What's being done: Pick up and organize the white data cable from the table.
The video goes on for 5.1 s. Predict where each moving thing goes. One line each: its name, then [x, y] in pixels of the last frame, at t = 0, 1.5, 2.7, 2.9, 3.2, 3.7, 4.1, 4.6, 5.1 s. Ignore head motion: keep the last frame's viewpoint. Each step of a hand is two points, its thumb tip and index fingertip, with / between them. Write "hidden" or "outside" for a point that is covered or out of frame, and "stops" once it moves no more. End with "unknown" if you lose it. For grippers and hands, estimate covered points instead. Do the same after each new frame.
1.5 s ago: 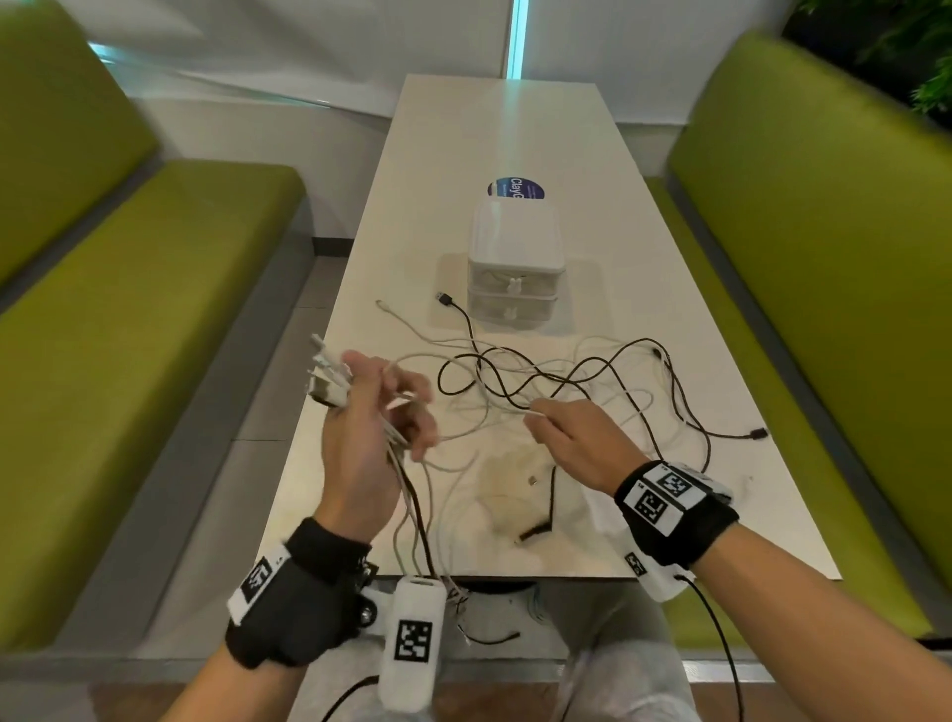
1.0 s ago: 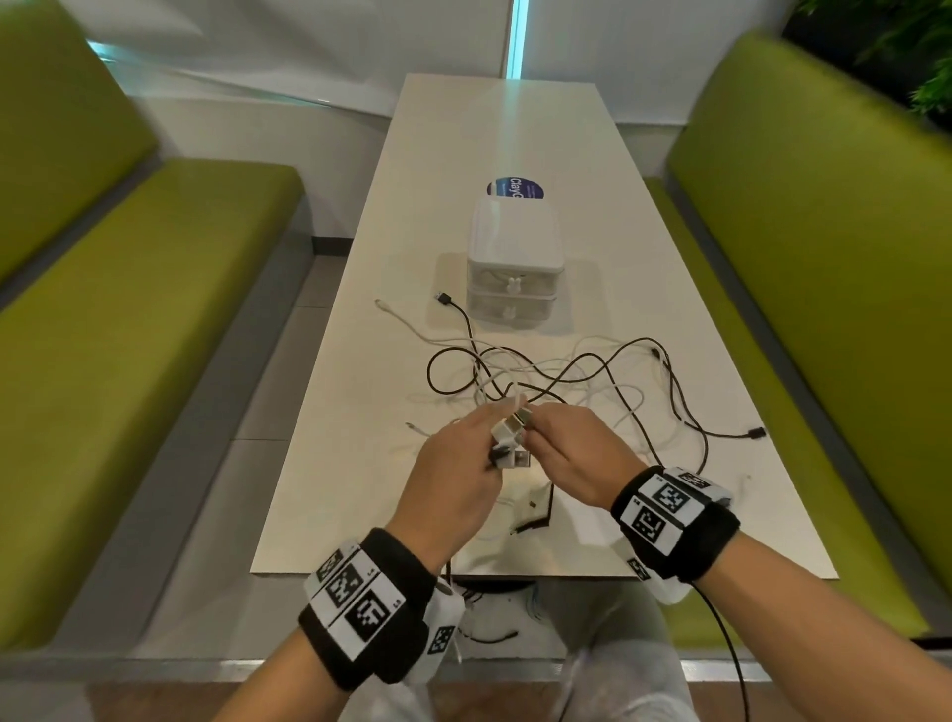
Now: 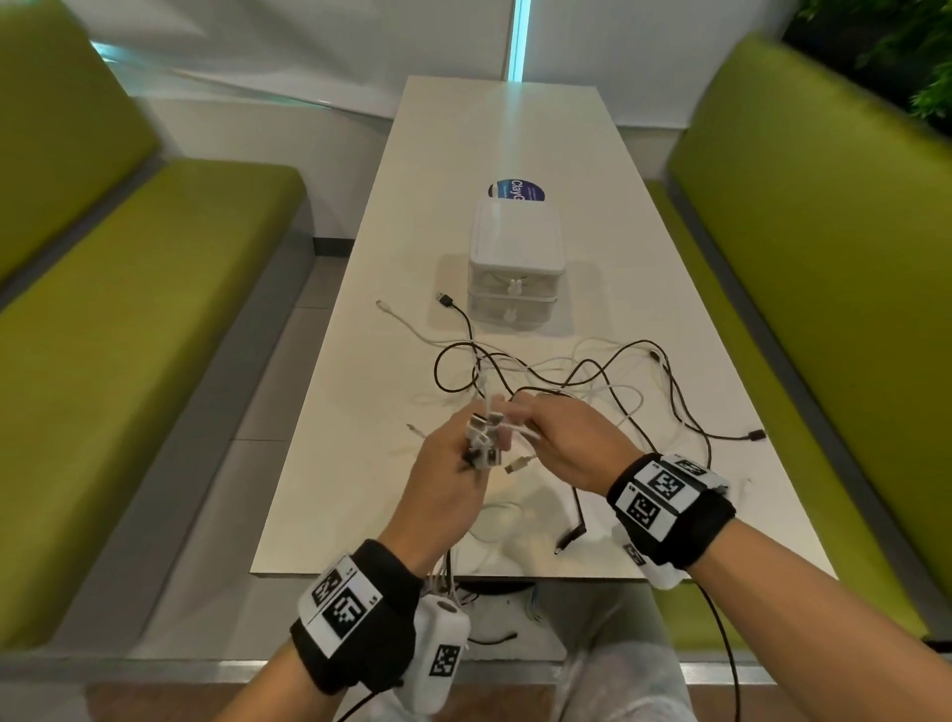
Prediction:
bundle of data cables: [482, 439] [482, 436] [439, 437] [430, 435] [438, 431] [393, 427] [389, 435] [413, 439] [370, 417]
white data cable: [518, 432] [500, 442] [481, 421] [477, 423] [467, 540] [486, 508] [480, 563] [484, 508] [571, 536]
left hand: [491, 444]/[530, 423] [463, 436]/[483, 439] [419, 443]/[437, 449] [411, 442]/[425, 458] [424, 435]/[448, 437] [416, 406]/[443, 425] [430, 408]/[463, 419] [455, 427]/[476, 404] [403, 392]/[449, 385]
right hand: [511, 421]/[503, 426] [497, 442]/[508, 448] [583, 377]/[579, 337] [578, 387]/[566, 349] [482, 457]/[466, 422] [496, 552]/[503, 563] [513, 551]/[510, 498] [480, 463]/[475, 494] [540, 454]/[577, 483]

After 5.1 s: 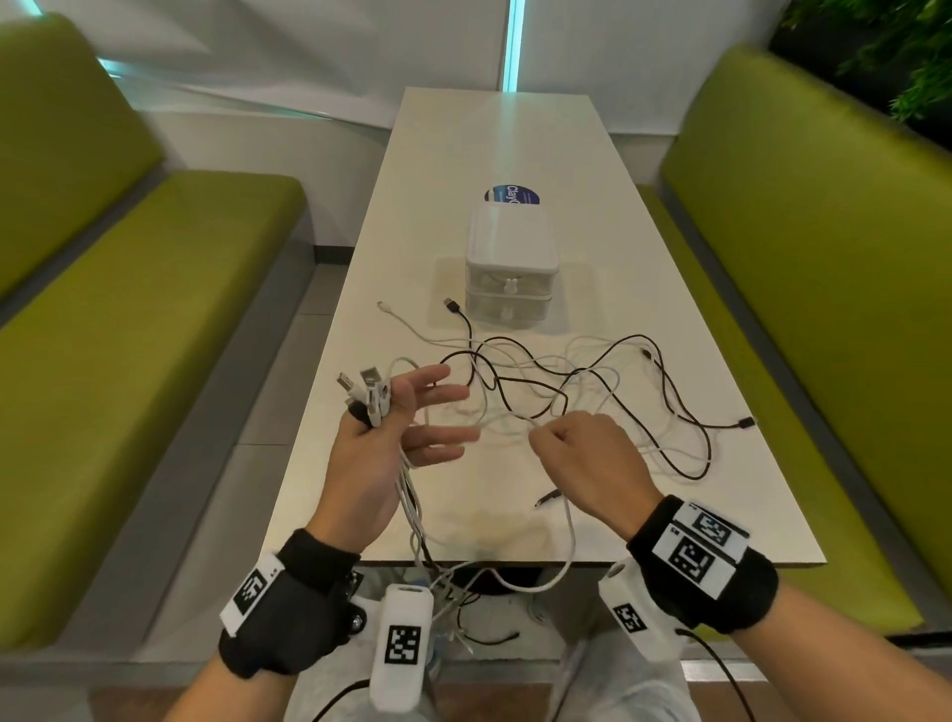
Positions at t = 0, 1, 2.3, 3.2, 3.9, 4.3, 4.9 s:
bundle of data cables: [375, 402] [369, 395] [437, 401] [395, 407] [474, 442] [486, 442] [397, 392]
thick black cable: [610, 348] [610, 348] [578, 378] [547, 408] [533, 454] [539, 464] [495, 428]
white data cable: [565, 514] [476, 402] [488, 524] [494, 508] [480, 541] [486, 558] [476, 499]
left hand: [405, 379]/[448, 372] [394, 372]/[439, 392] [477, 379]/[506, 410] [433, 373]/[460, 411] [502, 434]/[511, 448] [509, 443]/[514, 457] [419, 370]/[446, 379]
right hand: [536, 440]/[571, 465] [516, 381]/[516, 417] [550, 481]/[545, 471] [477, 462]/[504, 484] [518, 425]/[519, 437] [539, 413]/[520, 413] [520, 433]/[524, 426]

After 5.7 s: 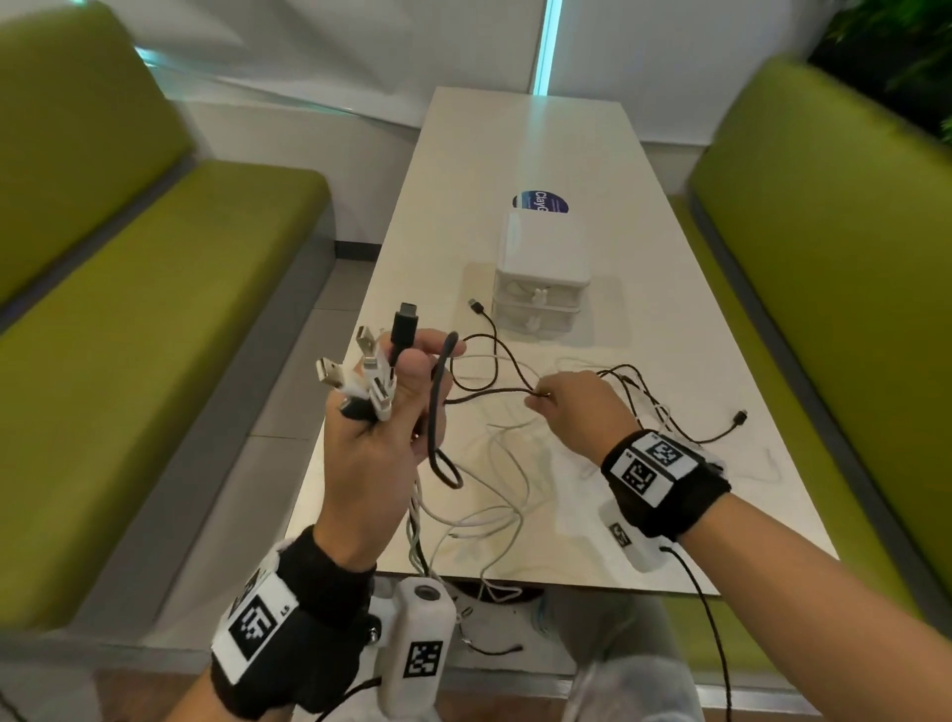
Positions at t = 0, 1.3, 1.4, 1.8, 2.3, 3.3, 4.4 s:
bundle of data cables: [372, 384] [500, 391] [502, 392] [516, 434] [461, 423] [450, 422] [440, 408]
thick black cable: [483, 393] [661, 392] [666, 388] [732, 512] [695, 512] [647, 412] [552, 522]
left hand: [421, 355]/[453, 349] [491, 404]/[527, 391] [498, 400]/[539, 397] [533, 423]/[553, 438] [512, 395]/[528, 416] [502, 408]/[533, 434] [477, 380]/[513, 445]
right hand: [526, 393]/[544, 412] [528, 421]/[523, 410] [536, 418]/[534, 416] [562, 381]/[579, 394] [589, 394]/[602, 396] [516, 464]/[516, 459] [594, 437]/[573, 438]

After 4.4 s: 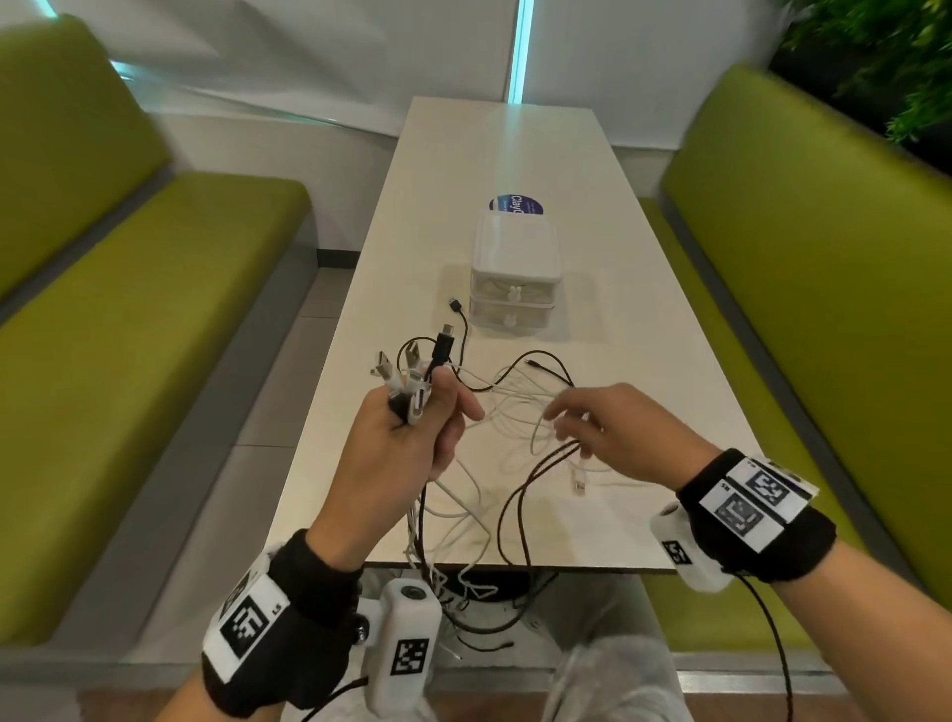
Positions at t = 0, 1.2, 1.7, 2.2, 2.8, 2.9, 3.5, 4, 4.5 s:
bundle of data cables: [411, 390] [396, 407] [412, 400] [422, 397] [402, 419] [401, 415] [404, 396] [428, 391] [385, 369]
thick black cable: [524, 499] [501, 658] [500, 651] [488, 621] [450, 556] [455, 549] [481, 529] [475, 533] [455, 518]
white data cable: hidden [586, 466] [501, 467] [511, 484] [505, 441] [497, 445] [520, 473] [534, 490] [519, 503]
left hand: [445, 364]/[480, 422] [434, 382]/[467, 455] [449, 378]/[467, 431] [458, 375]/[471, 432] [438, 397]/[456, 442] [446, 396]/[466, 412] [449, 368]/[464, 432] [473, 379]/[499, 404] [418, 334]/[457, 374]
right hand: [565, 422]/[546, 424] [508, 536]/[501, 499] [518, 525]/[531, 524] [514, 547]/[521, 552] [535, 440]/[539, 438] [525, 448]/[528, 447] [510, 481]/[518, 490] [527, 540]/[555, 552] [518, 551]/[509, 581]

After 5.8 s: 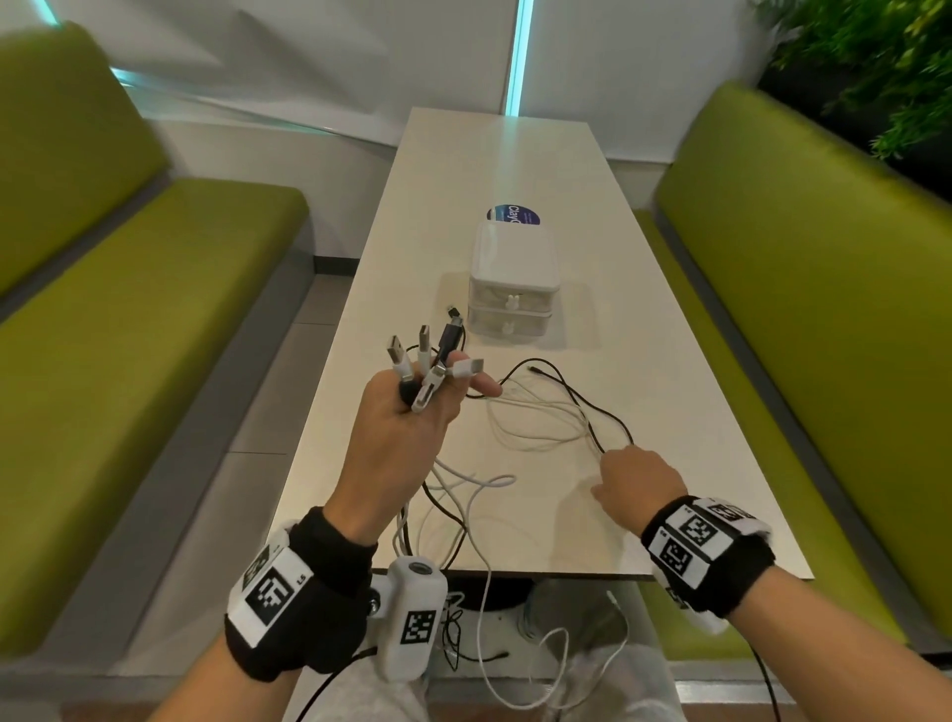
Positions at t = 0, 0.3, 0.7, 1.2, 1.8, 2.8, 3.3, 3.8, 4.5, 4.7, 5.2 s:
bundle of data cables: [427, 381] [435, 379] [500, 408] [514, 387] [430, 361] [350, 313] [351, 306] [389, 296] [384, 281] [402, 276] [360, 189]
white data cable: [485, 610] [489, 612] [485, 642] [508, 644] hidden hidden hidden hidden hidden hidden hidden
white data cable: [543, 417] [536, 422] [556, 399] [543, 473] [474, 517] [474, 521] [482, 493] hidden hidden hidden hidden
left hand: [462, 349]/[497, 390] [470, 358]/[499, 390] [513, 408]/[543, 395] [541, 373]/[568, 394] [465, 346]/[480, 387] [384, 288]/[420, 340] [387, 278]/[420, 328] [434, 269]/[467, 326] [432, 271]/[486, 348] [444, 267]/[495, 340] [386, 173]/[458, 264]
right hand: [599, 475]/[606, 473] [581, 464]/[602, 478] [563, 390]/[571, 401] [554, 380]/[531, 362] [440, 499]/[447, 514] [479, 615]/[495, 626] [490, 648]/[480, 643] [404, 617]/[420, 620] outside/[434, 657] [486, 711]/[461, 617] [476, 684]/[468, 652]

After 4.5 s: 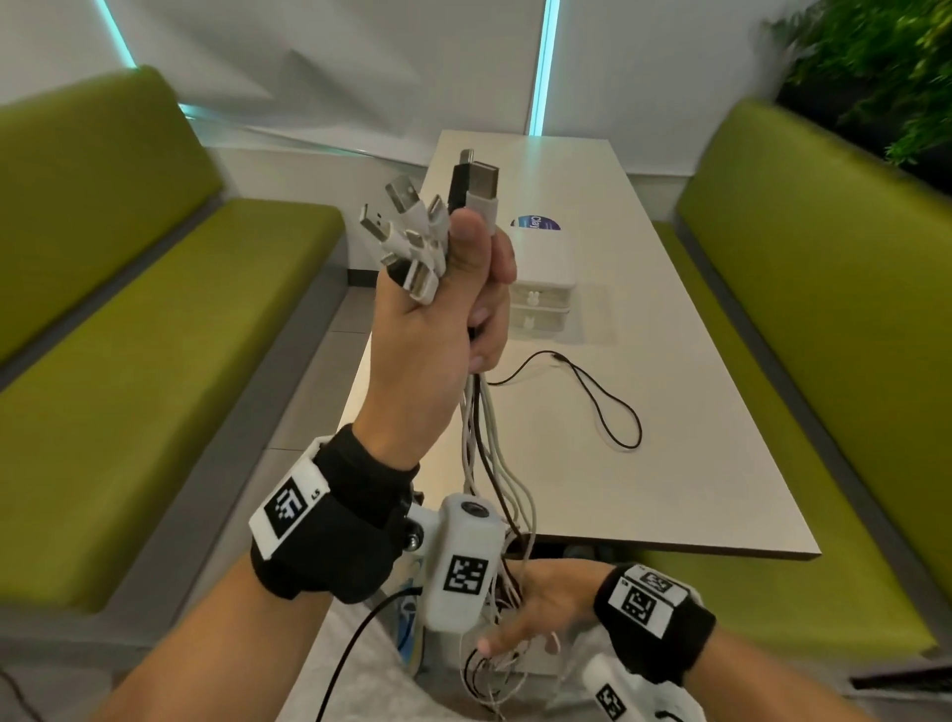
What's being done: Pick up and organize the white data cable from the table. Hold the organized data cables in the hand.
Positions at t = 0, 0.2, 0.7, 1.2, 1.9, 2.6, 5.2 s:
bundle of data cables: [427, 253] [440, 252] [408, 185] [480, 281] [481, 331] [487, 347] outside
thin black cable: [550, 353] [550, 353] [550, 353] [560, 353] [545, 440] [542, 375] outside
left hand: [469, 218]/[505, 278] [476, 222]/[512, 278] [436, 162]/[486, 223] [519, 265]/[526, 308] [508, 333]/[539, 335] [528, 342]/[526, 302] outside
right hand: [476, 648]/[459, 597] [505, 637]/[483, 567] [497, 628]/[490, 604] [575, 408]/[586, 394] [572, 413]/[588, 402] [556, 389]/[556, 384] [26, 374]/[13, 369]

